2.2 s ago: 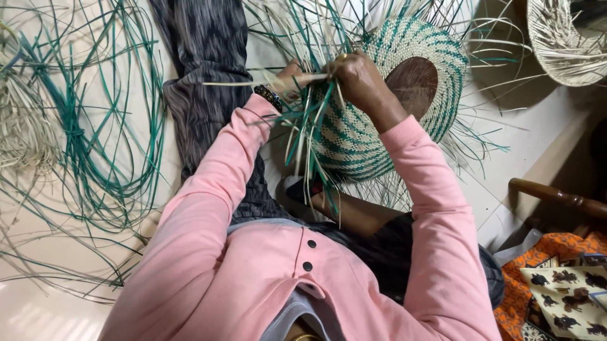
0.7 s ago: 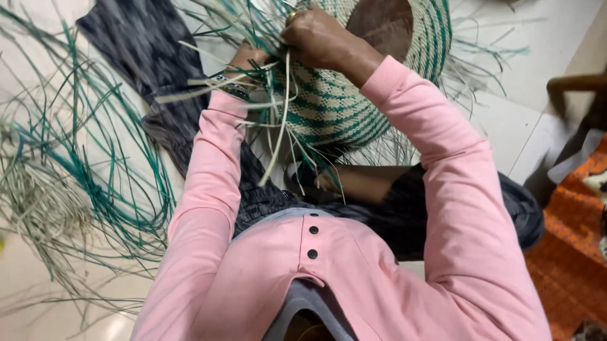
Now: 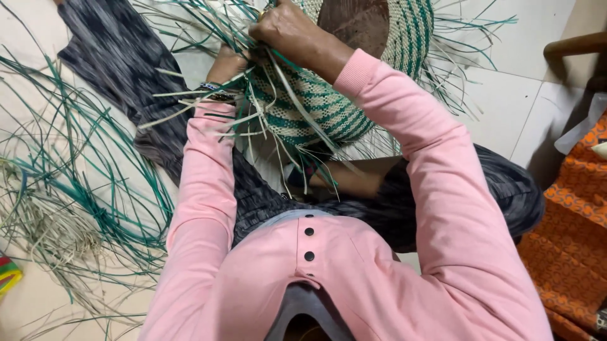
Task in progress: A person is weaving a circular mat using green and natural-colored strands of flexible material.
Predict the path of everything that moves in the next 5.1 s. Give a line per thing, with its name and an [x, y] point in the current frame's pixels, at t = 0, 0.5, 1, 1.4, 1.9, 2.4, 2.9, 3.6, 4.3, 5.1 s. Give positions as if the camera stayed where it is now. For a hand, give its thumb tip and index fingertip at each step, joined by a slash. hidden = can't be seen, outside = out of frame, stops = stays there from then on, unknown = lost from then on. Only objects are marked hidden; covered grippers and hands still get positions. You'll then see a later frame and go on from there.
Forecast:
green and cream woven piece with wooden center: [340, 57] [338, 51] [334, 55] [335, 56] [332, 56] [319, 60] [335, 57] [329, 57] [337, 50] [331, 49]
left hand: [255, 57]/[262, 52] [258, 50]/[264, 38] [262, 54]/[266, 50] [271, 56]/[271, 47] [267, 51]/[262, 48] [270, 50]/[262, 53] [251, 58]/[253, 61] [246, 64]/[261, 77] [259, 77]/[278, 76] [262, 83]/[256, 83]
right hand: [258, 43]/[263, 43] [269, 49]/[266, 53] [262, 56]/[267, 54] [252, 34]/[252, 32] [265, 36]/[265, 41] outside/[234, 5] [233, 74]/[234, 88] [256, 156]/[273, 146] [279, 152]/[284, 158] [272, 71]/[270, 64]

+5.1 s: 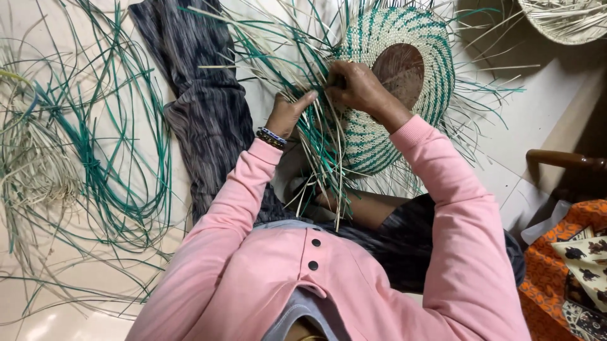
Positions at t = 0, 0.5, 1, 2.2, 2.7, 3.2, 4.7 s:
left hand: [314, 98]/[307, 97] [325, 92]/[305, 89] [302, 76]/[293, 91] [287, 105]/[285, 110] [286, 108]/[285, 109] [288, 104]/[285, 104] [291, 103]/[293, 105]
right hand: [329, 91]/[331, 85] [341, 70]/[340, 69] [287, 126]/[282, 131] [296, 96]/[294, 96] [302, 105]/[299, 95] [292, 99]/[292, 95] [306, 101]/[292, 108]

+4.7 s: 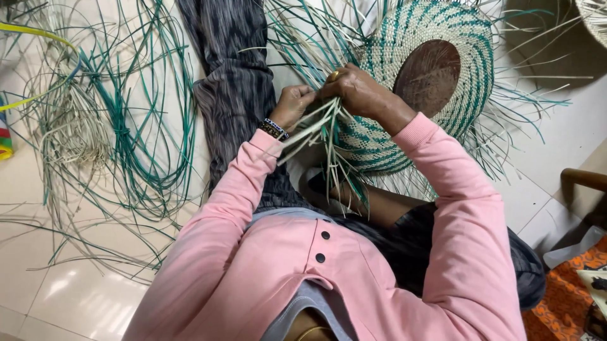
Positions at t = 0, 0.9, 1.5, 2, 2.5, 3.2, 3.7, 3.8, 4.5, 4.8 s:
green and cream woven piece with wooden center: [414, 85] [415, 87] [413, 87] [406, 112] [409, 110] [409, 111] [408, 112] [409, 111] [411, 115] [415, 114]
left hand: [317, 95]/[319, 96] [317, 95]/[311, 100] [320, 95]/[322, 95] [315, 113]/[313, 118] [313, 106]/[313, 104] [314, 108]/[303, 116] [314, 107]/[306, 117] [313, 108]/[310, 119] [322, 113]/[313, 119] [324, 106]/[321, 104]
right hand: [332, 94]/[318, 100] [317, 86]/[321, 80] [324, 86]/[326, 80] [321, 106]/[335, 101] [322, 102]/[329, 95] [329, 107]/[328, 101] [326, 103]/[322, 94] [326, 105]/[323, 95] [332, 102]/[332, 104] [334, 102]/[337, 95]

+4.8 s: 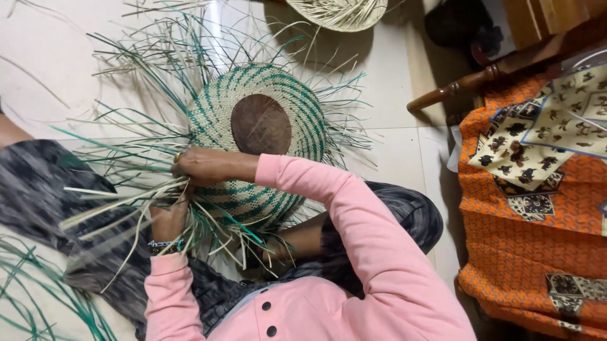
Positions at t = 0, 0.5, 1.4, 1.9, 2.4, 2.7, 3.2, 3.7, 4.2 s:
left hand: [186, 191]/[182, 190] [186, 189]/[185, 193] [191, 198]/[191, 186] [179, 190]/[188, 181] [154, 175]/[194, 173] [190, 177]/[200, 175] [194, 186]/[189, 182] [199, 188]/[187, 195] [192, 183]/[187, 188]
right hand: [184, 185]/[182, 178] [190, 186]/[193, 187] [182, 187]/[179, 178] [192, 187]/[190, 188] [194, 186]/[196, 184] [181, 175]/[181, 173] [188, 185]/[195, 177] [181, 177]/[186, 176] [201, 186]/[201, 178]

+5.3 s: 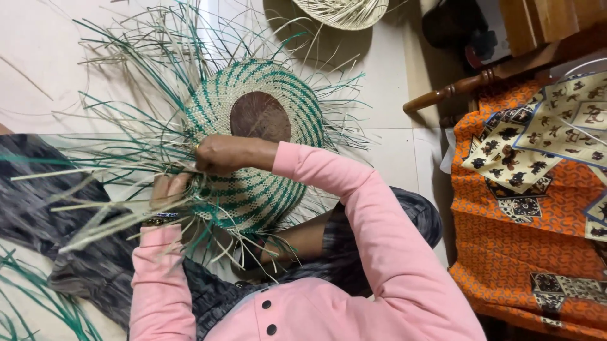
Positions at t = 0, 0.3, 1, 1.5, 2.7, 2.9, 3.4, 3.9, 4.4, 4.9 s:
left hand: [189, 173]/[189, 173] [187, 180]/[183, 183] [200, 172]/[188, 171] [194, 167]/[186, 167] [207, 168]/[184, 178] [207, 165]/[183, 174] [228, 164]/[201, 170] [215, 163]/[189, 172] [214, 165]/[192, 174] [213, 165]/[195, 175]
right hand: [206, 173]/[211, 172] [176, 162]/[184, 160] [186, 159]/[188, 153] [182, 160]/[183, 157] [236, 110]/[239, 80] [249, 100]/[257, 75] [274, 87]/[288, 76] [262, 90]/[282, 72] stops

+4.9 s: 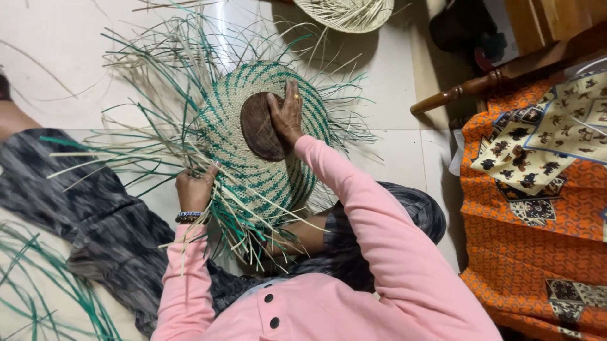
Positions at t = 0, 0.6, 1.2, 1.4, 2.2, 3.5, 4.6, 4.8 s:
green and cream woven piece with wooden center: [263, 142] [261, 140] [243, 138] [243, 140] [244, 143] [253, 138] [243, 143] [238, 145]
left hand: [218, 164]/[200, 174] [210, 159]/[204, 171] [177, 150]/[188, 165] [159, 158]/[170, 168] [181, 188]/[154, 189] [199, 179]/[196, 178] [189, 194]/[195, 201] [188, 196]/[193, 202]
right hand: [266, 93]/[287, 75] [206, 170]/[199, 168] [226, 236]/[250, 221] [227, 217]/[236, 226] [241, 229]/[236, 225] [212, 164]/[206, 158] [173, 263]/[173, 260] [193, 247]/[181, 249]

